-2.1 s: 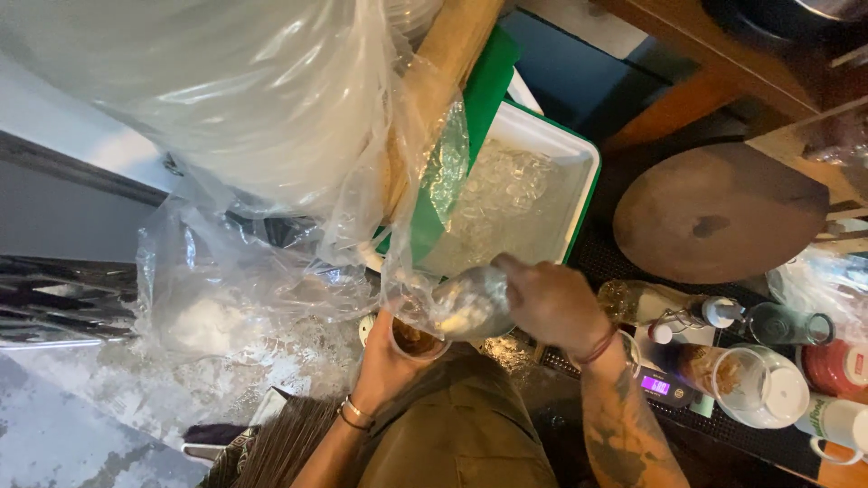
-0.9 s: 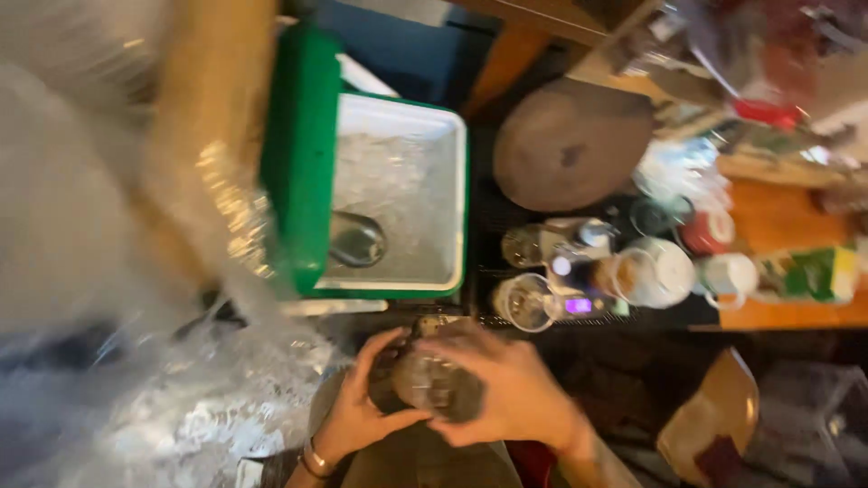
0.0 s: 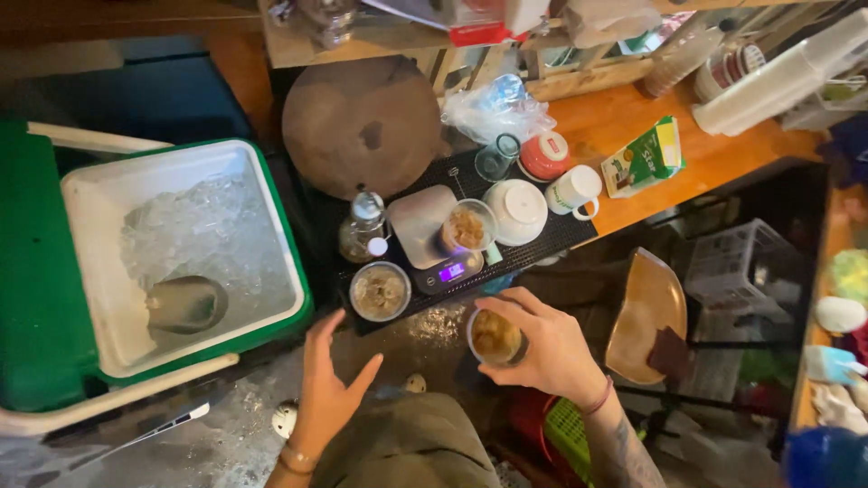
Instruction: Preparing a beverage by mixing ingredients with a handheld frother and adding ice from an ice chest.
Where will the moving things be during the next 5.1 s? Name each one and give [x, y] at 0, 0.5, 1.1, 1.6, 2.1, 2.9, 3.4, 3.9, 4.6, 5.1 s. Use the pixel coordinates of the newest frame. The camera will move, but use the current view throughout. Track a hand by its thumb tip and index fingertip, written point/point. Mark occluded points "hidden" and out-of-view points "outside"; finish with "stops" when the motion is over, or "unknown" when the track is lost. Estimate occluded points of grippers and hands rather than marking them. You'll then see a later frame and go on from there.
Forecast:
clear plastic cup of iced drink: [496, 336] [498, 321] [445, 318] [449, 301] [464, 304] [393, 290] stops
clear plastic cup of iced drink: [380, 290] [396, 295] [384, 311] [381, 301] [382, 295] [311, 379] [322, 379] [392, 363] [336, 360] [341, 353]
left hand: [376, 358]/[342, 313] [420, 305]/[376, 284] [402, 331]/[368, 288] [407, 316]/[362, 287] [407, 303]/[360, 285] [372, 390]/[277, 376] [361, 412]/[297, 350] [424, 393]/[379, 327] [382, 370]/[321, 329] [384, 362]/[317, 327]
right hand: [482, 364]/[481, 302] [509, 347]/[496, 285] [437, 340]/[437, 270] [444, 327]/[431, 259] [470, 324]/[443, 261] [395, 317]/[395, 253] [335, 426]/[344, 330] [404, 395]/[407, 306] [506, 263]/[511, 266] [492, 259]/[501, 256]

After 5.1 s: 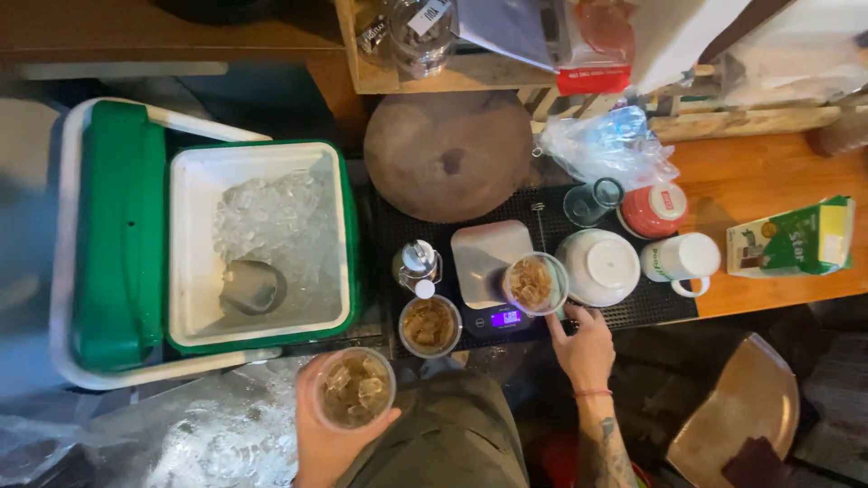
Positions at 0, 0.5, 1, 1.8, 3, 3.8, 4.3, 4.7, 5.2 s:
metal ice scoop: [252, 286] [252, 286] [252, 286] [275, 271] [457, 353] [489, 359] [488, 353] [487, 356] [471, 362]
clear plastic cup of iced drink: [354, 389] [341, 393] [303, 406] outside [283, 424] [324, 402] [326, 396] [320, 393] [294, 412]
left hand: [394, 410]/[338, 356] [382, 414]/[327, 356] [345, 430]/[284, 378] outside/[171, 485] [317, 443]/[271, 396] [356, 427]/[314, 372] [359, 419]/[318, 367] [354, 411]/[312, 363] [329, 427]/[286, 383]
right hand: [550, 315]/[562, 313] [551, 329]/[572, 327] [391, 425]/[396, 425] [284, 257]/[287, 245] [498, 365]/[485, 355] [525, 366]/[516, 338] [519, 359]/[505, 342] [517, 359]/[514, 332] [498, 360]/[490, 336]

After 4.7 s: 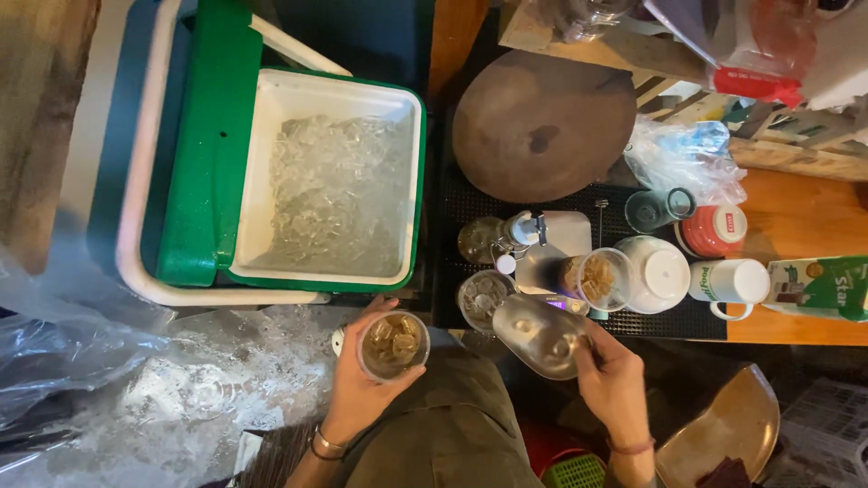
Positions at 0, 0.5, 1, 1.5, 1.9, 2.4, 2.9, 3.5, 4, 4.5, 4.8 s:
metal ice scoop: [541, 338] [533, 340] [287, 222] stops
clear plastic cup of iced drink: [486, 300] [486, 300] [485, 297] [514, 340] [525, 351] [542, 369] [493, 309] [493, 298] stops
clear plastic cup of iced drink: [393, 344] [360, 358] [390, 364] [430, 339] [456, 333] [483, 331] [435, 328] [485, 394] [588, 427] [593, 407] [600, 365]
left hand: [423, 367]/[389, 313] [393, 379]/[354, 328] [418, 389]/[386, 332] [457, 365]/[432, 303] [478, 361]/[464, 299] [496, 365]/[487, 289] [454, 356]/[430, 278] [498, 411]/[486, 326] [459, 402]/[468, 343] [430, 404]/[440, 362] [422, 404]/[432, 364]
right hand: [578, 346]/[576, 319] [572, 343]/[563, 318] [460, 320]/[511, 270] [503, 361]/[538, 313] [521, 376]/[555, 326] [535, 391]/[570, 336] [488, 331]/[526, 275] [448, 436]/[489, 343] [577, 462]/[598, 389] [591, 452]/[576, 363] [608, 414]/[595, 321]

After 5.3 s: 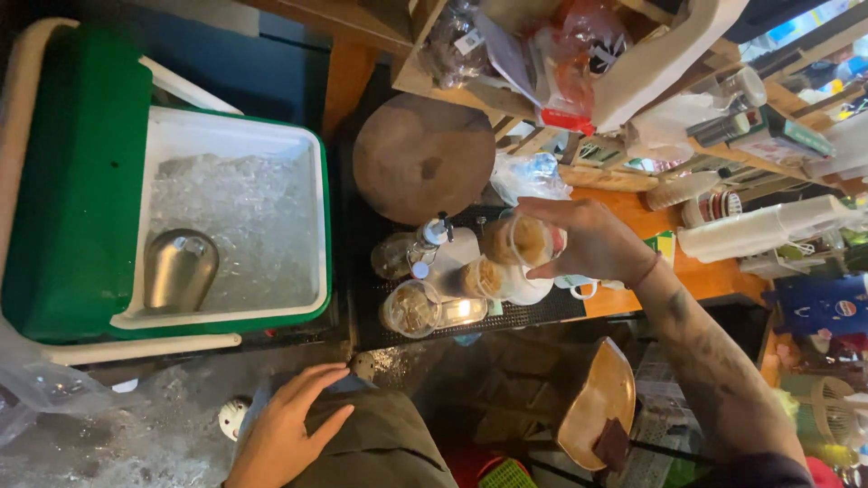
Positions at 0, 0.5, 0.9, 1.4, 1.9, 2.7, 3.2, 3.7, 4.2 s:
clear plastic cup of iced drink: [411, 309] [411, 309] [411, 309] [411, 309] [411, 309] [411, 321] [443, 328] [451, 320] [439, 325]
clear plastic cup of iced drink: [518, 240] [497, 216] [475, 214] [454, 228] stops
left hand: [347, 408]/[348, 370] [341, 399]/[341, 360] [336, 400]/[332, 364] [331, 402]/[324, 365] [334, 403]/[329, 365] [339, 390]/[336, 354] [335, 397]/[332, 361] [318, 407]/[317, 372] [308, 413]/[306, 379]
right hand: [527, 278]/[517, 212] [509, 250]/[491, 188] [480, 246]/[469, 208] [466, 255]/[438, 203] [465, 270]/[431, 207] [415, 346]/[414, 283] [450, 361]/[436, 299] [463, 356]/[439, 287] [463, 358]/[431, 287]

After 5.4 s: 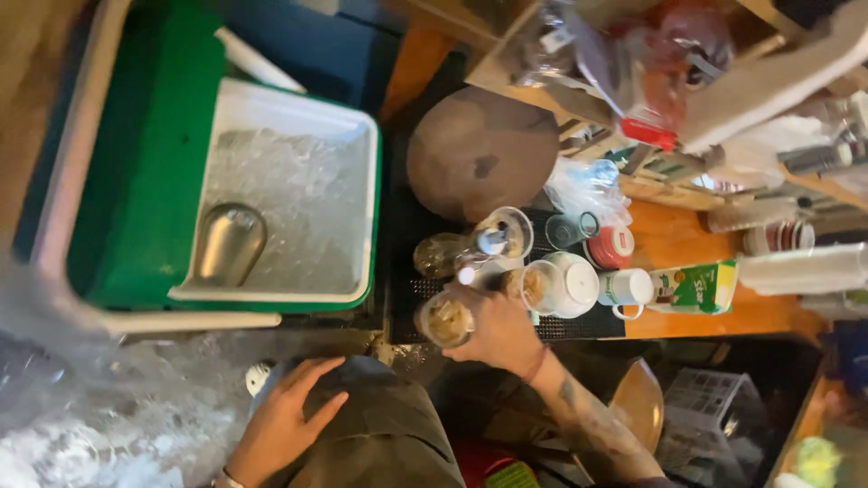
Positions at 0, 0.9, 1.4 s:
left hand: [342, 396]/[345, 359] [457, 354]/[418, 300] [498, 293]/[463, 245]
right hand: [446, 349]/[448, 288] [518, 237]/[514, 216] [508, 268]/[503, 207]

